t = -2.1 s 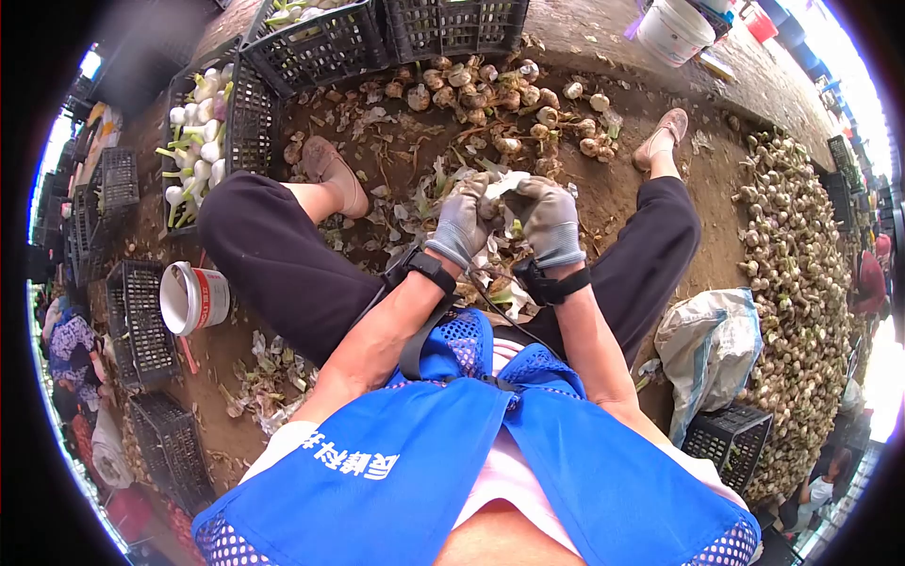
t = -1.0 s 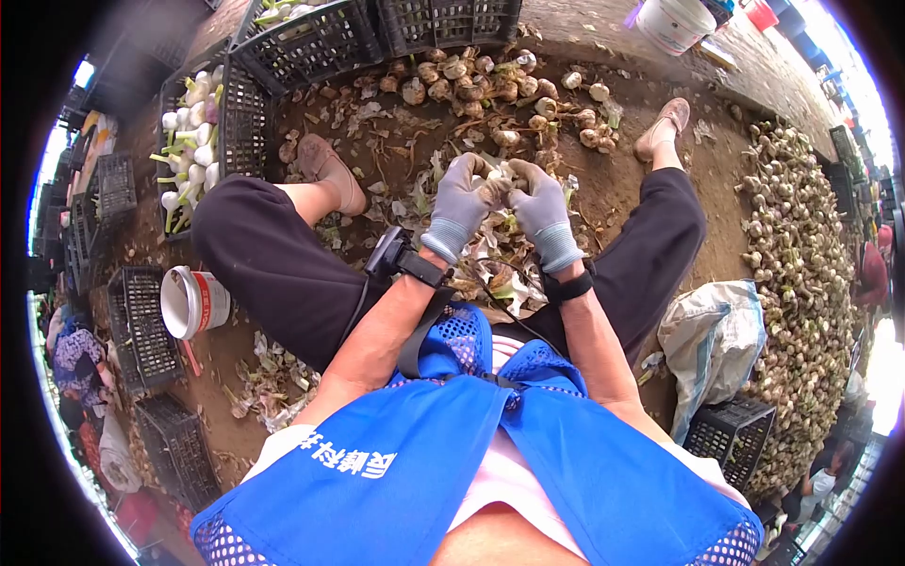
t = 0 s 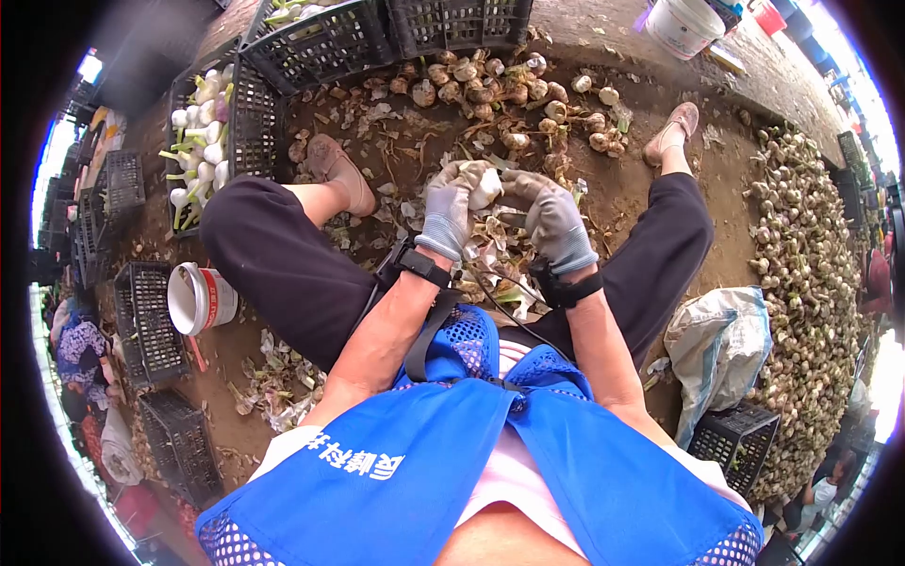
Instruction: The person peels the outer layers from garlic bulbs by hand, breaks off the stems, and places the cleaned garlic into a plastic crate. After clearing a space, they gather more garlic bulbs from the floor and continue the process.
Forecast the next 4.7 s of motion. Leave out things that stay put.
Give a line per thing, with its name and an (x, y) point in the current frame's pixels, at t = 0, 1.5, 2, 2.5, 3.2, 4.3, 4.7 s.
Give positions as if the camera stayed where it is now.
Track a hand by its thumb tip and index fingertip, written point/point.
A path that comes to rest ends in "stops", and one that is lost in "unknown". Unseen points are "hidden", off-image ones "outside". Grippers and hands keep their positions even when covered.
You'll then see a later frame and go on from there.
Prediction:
white garlic bulb: (486, 185) (474, 201) outside hidden hidden hidden hidden
garlic bulb with long stem: hidden hidden hidden (620, 143) (484, 160) (493, 174) (495, 184)
left hand: (470, 167)/(477, 162) (421, 179)/(426, 179) (435, 186)/(446, 186) (461, 185)/(476, 194) (458, 160)/(476, 150) (479, 169)/(490, 157) (482, 175)/(495, 166)
right hand: (523, 180)/(511, 174) (475, 192)/(487, 194) outside (606, 153)/(616, 141) (511, 147)/(500, 138) (532, 175)/(517, 158) (512, 197)/(509, 194)

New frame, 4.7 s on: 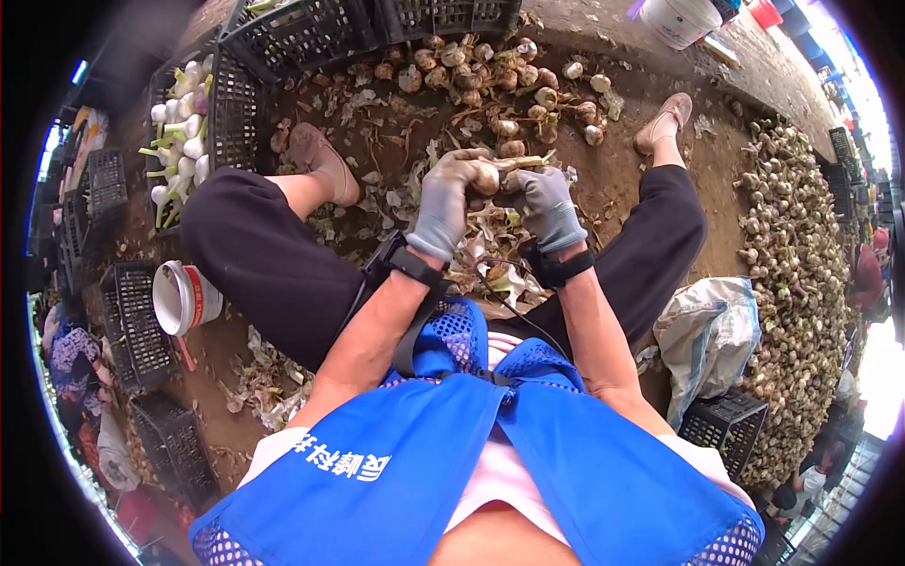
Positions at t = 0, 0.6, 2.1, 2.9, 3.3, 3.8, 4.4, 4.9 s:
garlic bulb with long stem: (485, 175) (494, 172) (490, 176) (498, 183) (490, 187) (493, 192) (464, 176) (463, 174)
left hand: (472, 166)/(486, 157) (470, 155)/(490, 166) (477, 159)/(489, 156) (506, 171)/(510, 168) (478, 159)/(496, 163) (492, 165)/(503, 163) (451, 149)/(462, 145) (445, 151)/(455, 149)
right hand: (503, 188)/(499, 185) (524, 173)/(516, 161) (521, 175)/(514, 168) (519, 180)/(513, 179) (539, 160)/(534, 153) (513, 185)/(515, 179) (499, 195)/(496, 185) (493, 174)/(485, 172)

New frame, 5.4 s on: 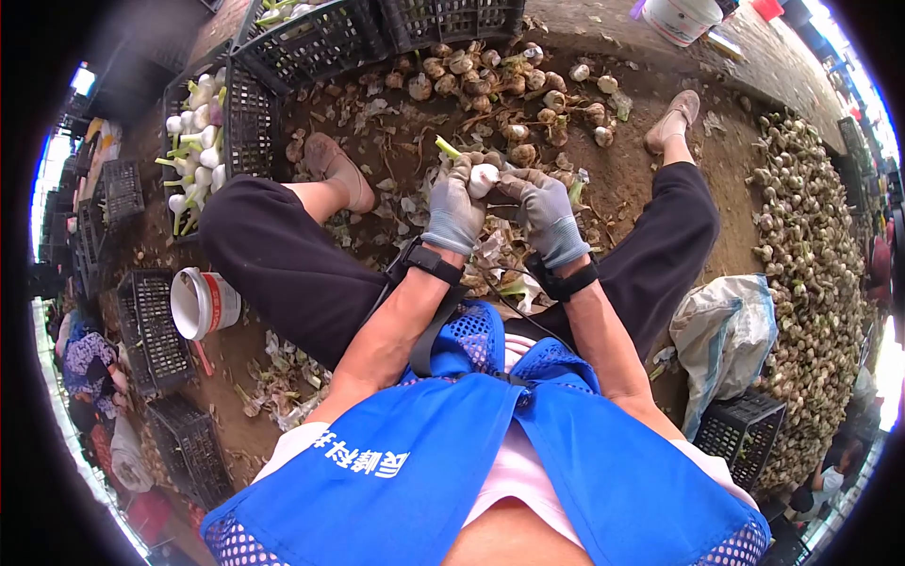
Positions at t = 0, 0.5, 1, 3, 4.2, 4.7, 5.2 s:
garlic bulb with long stem: (482, 180) (487, 181) (481, 183) (502, 210) hidden hidden hidden
heap of garlic peels: (502, 262) (502, 262) (502, 262) (502, 262) (451, 240) (440, 275) (297, 372)
left hand: (464, 156)/(475, 154) (472, 153)/(492, 157) (468, 154)/(483, 160) (424, 148)/(426, 142) (493, 221)/(491, 197) (362, 299)/(358, 289) (233, 212)/(249, 216)
right hand: (509, 172)/(500, 175) (503, 191)/(498, 189) (493, 197)/(489, 197) (501, 188)/(494, 199) (474, 252)/(477, 247) (441, 258)/(437, 246) (523, 84)/(522, 82)

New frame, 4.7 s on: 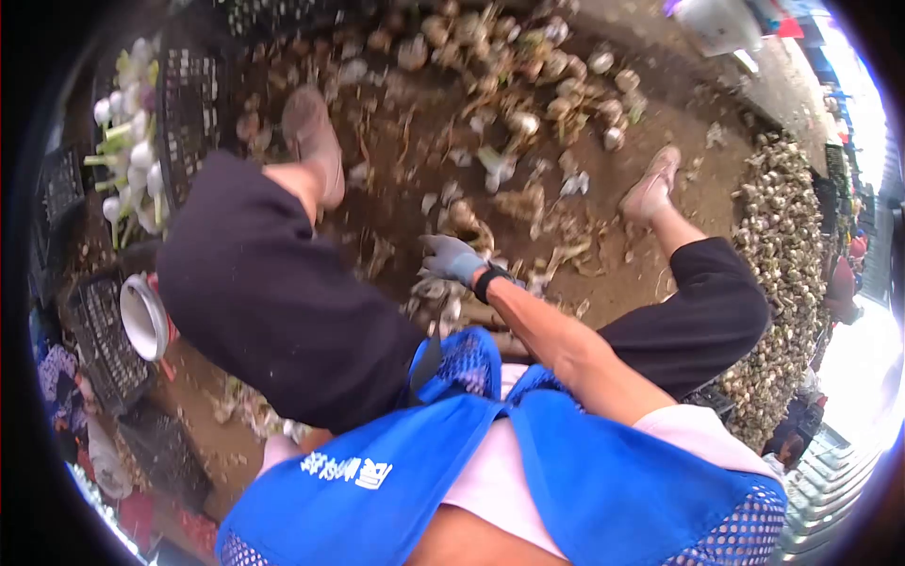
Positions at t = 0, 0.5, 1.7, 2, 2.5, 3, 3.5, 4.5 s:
heap of garlic peels: (431, 294) (317, 481) stops
pile of unpeeled garlic bulbs: (516, 64) (501, 47) (483, 59) (487, 71) (478, 85) (477, 102) (486, 114) (503, 128)
left hand: (338, 312)/(330, 297) (179, 265)/(201, 262) (405, 21)/(401, 27) (413, 27)/(419, 29) (441, 27)/(437, 24) (442, 27)/(432, 14) (399, 34)/(399, 16) (477, 30)/(467, 23)
right hand: (426, 264)/(420, 247) (545, 72)/(543, 67) (542, 32)/(536, 25) (522, 41)/(509, 28) (490, 21)/(483, 20) (494, 37)/(486, 34) (580, 44)/(583, 30) (582, 82)/(582, 81)

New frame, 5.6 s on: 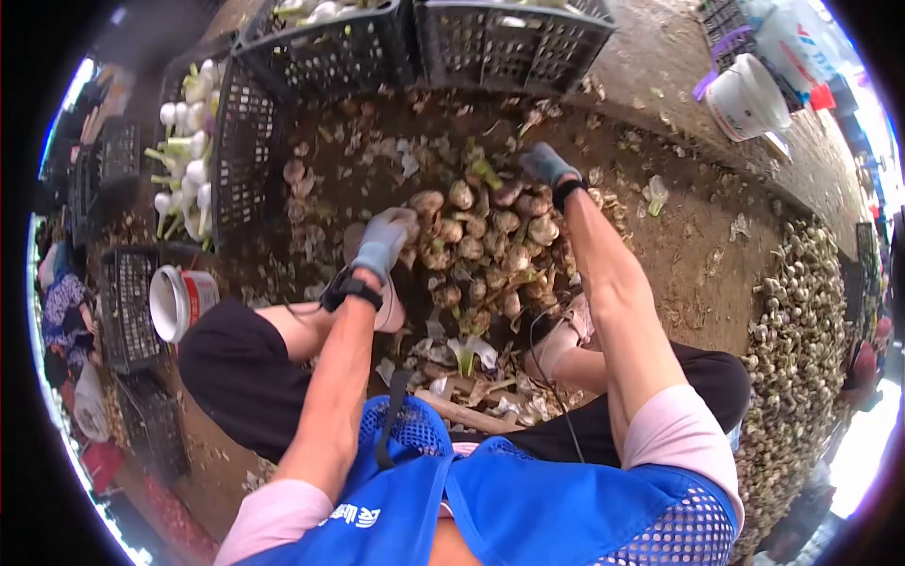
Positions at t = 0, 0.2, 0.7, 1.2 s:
small brownish garlic bulb: (403, 221) (367, 195) hidden hidden
garlic bulb with dry stem: (533, 119) (543, 115) (506, 126) (386, 281)
left hand: (412, 213)/(408, 207) (373, 181)/(379, 180) unknown
right hand: (521, 158)/(526, 161) (539, 131)/(540, 127) (511, 125)/(495, 114) (364, 398)/(338, 361)

